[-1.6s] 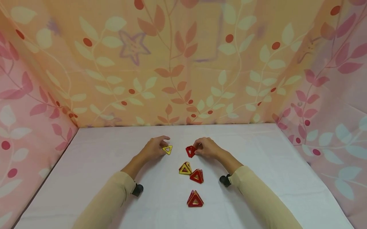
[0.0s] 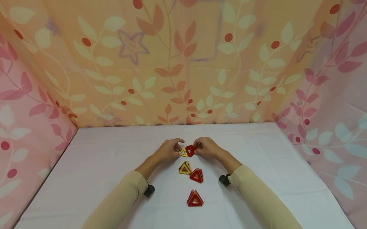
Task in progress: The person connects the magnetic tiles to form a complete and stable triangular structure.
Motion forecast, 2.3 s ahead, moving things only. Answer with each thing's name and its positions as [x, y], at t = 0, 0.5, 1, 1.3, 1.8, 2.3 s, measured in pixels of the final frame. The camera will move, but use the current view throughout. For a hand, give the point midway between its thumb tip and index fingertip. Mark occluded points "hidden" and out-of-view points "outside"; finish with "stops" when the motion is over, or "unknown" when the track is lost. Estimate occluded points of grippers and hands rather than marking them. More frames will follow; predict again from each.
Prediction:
left hand: [182, 150] [182, 149] [183, 147] [184, 146] [187, 145] [188, 144]

